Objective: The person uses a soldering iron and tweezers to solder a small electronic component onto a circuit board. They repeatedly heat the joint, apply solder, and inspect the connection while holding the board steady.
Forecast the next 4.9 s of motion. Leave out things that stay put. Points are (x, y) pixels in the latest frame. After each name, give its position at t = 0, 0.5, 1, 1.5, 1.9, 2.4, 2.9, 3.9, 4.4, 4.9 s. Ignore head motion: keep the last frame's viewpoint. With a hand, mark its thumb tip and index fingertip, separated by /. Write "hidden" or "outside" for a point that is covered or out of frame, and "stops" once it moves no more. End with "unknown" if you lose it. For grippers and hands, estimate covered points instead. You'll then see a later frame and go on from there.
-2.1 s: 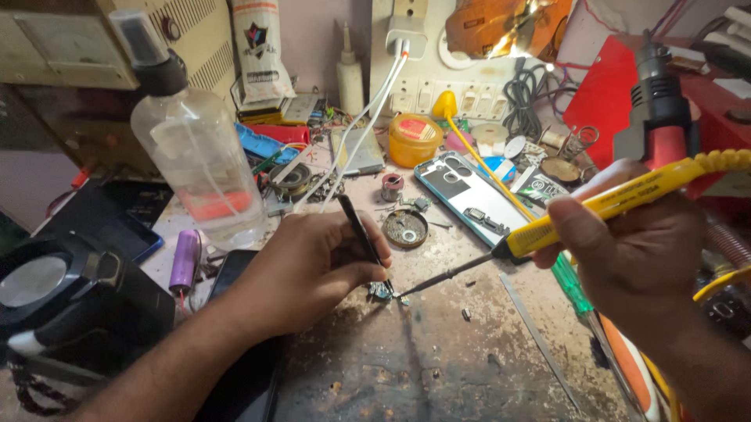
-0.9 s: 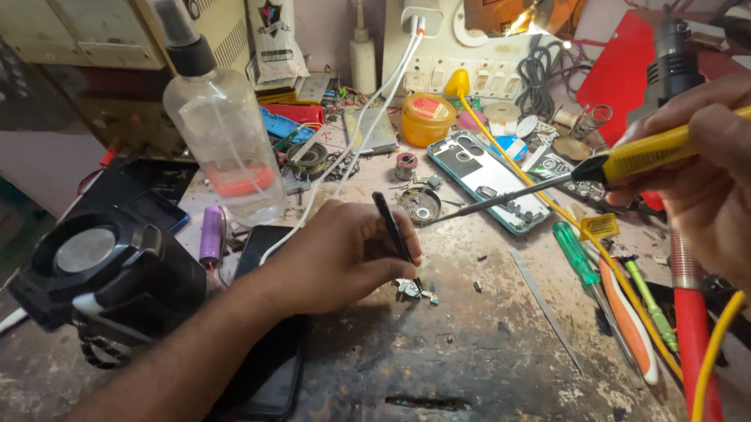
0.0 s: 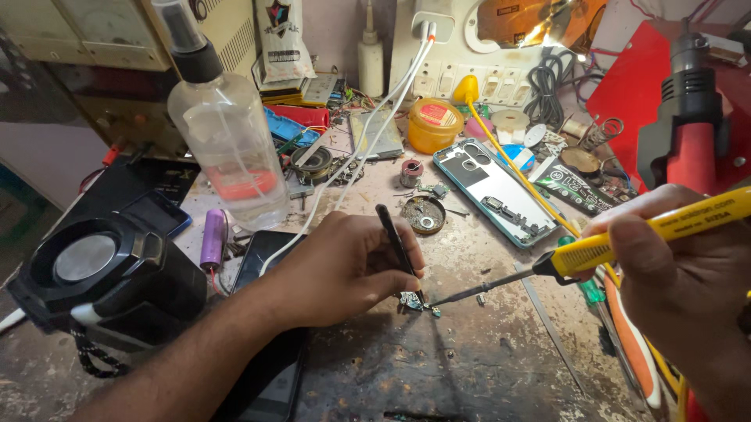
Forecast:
yellow soldering iron: (587, 253) (585, 249) (580, 248) (579, 248) (576, 245) (579, 246) (575, 245) (579, 246) (579, 246) (571, 246)
right hand: (621, 220)/(607, 231) (614, 218)/(599, 227) (611, 214)/(598, 225) (609, 211)/(594, 224) (608, 210)/(597, 225) (611, 209)/(596, 222) (610, 212)/(593, 222) (615, 211)/(595, 226) (612, 205)/(598, 222) (606, 209)/(589, 223)

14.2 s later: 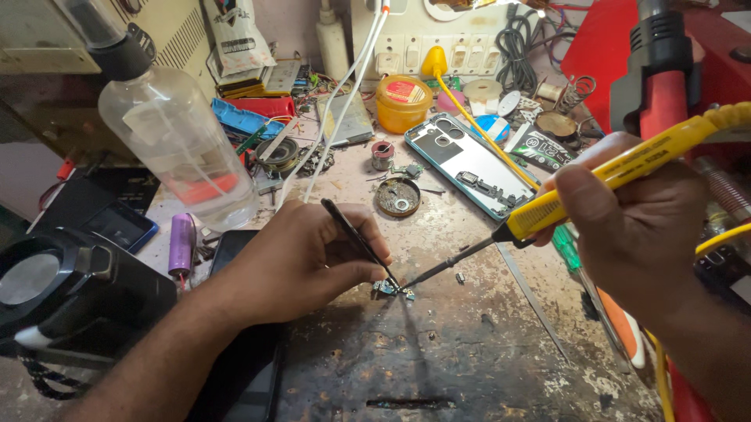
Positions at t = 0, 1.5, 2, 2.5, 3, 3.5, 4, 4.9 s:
yellow soldering iron: (537, 215) (545, 212) (546, 214) (545, 217) (547, 217) (546, 218) (547, 219) (590, 188)
black tweezers: (359, 241) (359, 242) (359, 243) (360, 243) (360, 242) (359, 239) (354, 234) (341, 258)
right hand: (567, 173)/(558, 193) (572, 173)/(564, 195) (578, 173)/(567, 189) (572, 176)/(563, 196) (575, 174)/(564, 192) (571, 174)/(563, 196) (576, 177)/(565, 195) (630, 141)/(612, 156)

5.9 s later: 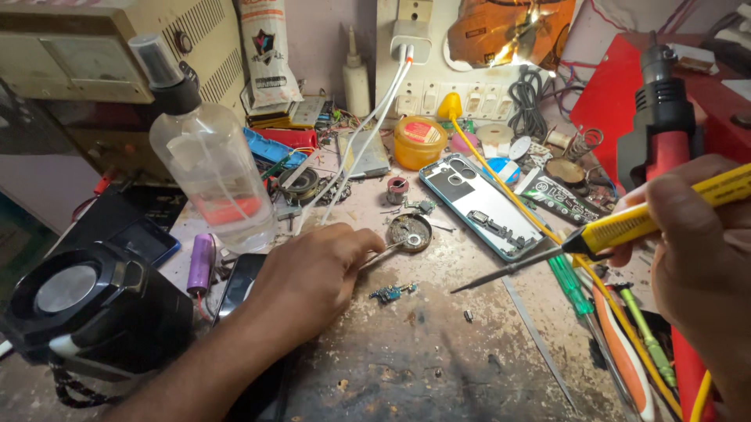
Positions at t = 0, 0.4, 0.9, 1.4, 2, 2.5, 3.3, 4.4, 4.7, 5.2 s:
yellow soldering iron: (618, 229) (615, 223) (679, 293) (591, 399) (661, 398) (672, 409) (628, 398) (586, 379) stops
black tweezers: (383, 254) (384, 240) (384, 241) (383, 234) (398, 213) hidden hidden hidden hidden hidden
small blue circuit board: (393, 292) (393, 292) (400, 294) (395, 289) (424, 241) (419, 234) (414, 244) (418, 250) stops
left hand: (360, 263)/(376, 249) (406, 315)/(375, 284) (394, 304)/(382, 287) (382, 296)/(374, 283) (418, 267)/(413, 236) (414, 253)/(409, 220) (413, 260)/(409, 241) (418, 268)/(412, 246) stops
right hand: (668, 186)/(642, 208) (675, 195)/(633, 205) (673, 320)/(702, 284) (580, 389)/(588, 371) (631, 378)/(647, 362) (614, 361)/(640, 350) (588, 370)/(613, 364) (580, 367)/(594, 362) (577, 368)/(591, 363) (574, 380)/(586, 374)

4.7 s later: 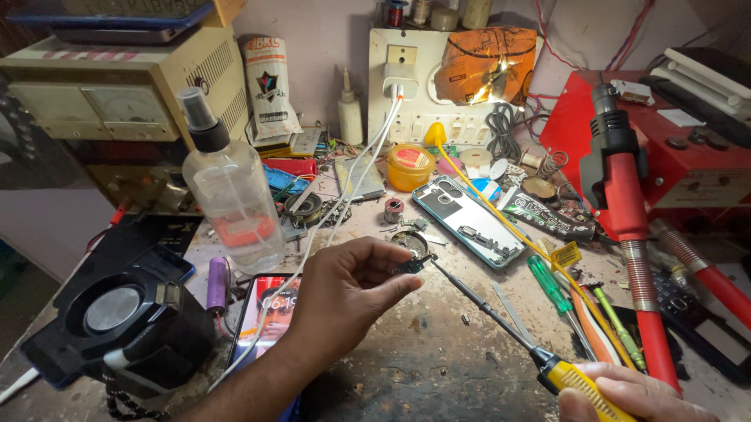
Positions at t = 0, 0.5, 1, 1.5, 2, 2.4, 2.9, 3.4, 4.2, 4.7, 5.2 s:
left hand: (415, 281)/(408, 263) (413, 283)/(407, 263) (416, 282)/(411, 264) (406, 273)/(410, 262) (407, 271)/(405, 265) (404, 270)/(397, 255) (405, 273)/(394, 251) (407, 273)/(397, 251) stops
right hand: (565, 370)/(577, 364) (563, 382)/(574, 376) (564, 374)/(577, 366) (565, 371)/(580, 362) (563, 365)/(582, 358) (564, 366)/(585, 358) (565, 369)/(585, 359) (561, 370)/(587, 361) (562, 372)/(589, 363) (562, 377)/(591, 367) (561, 379)/(593, 370)

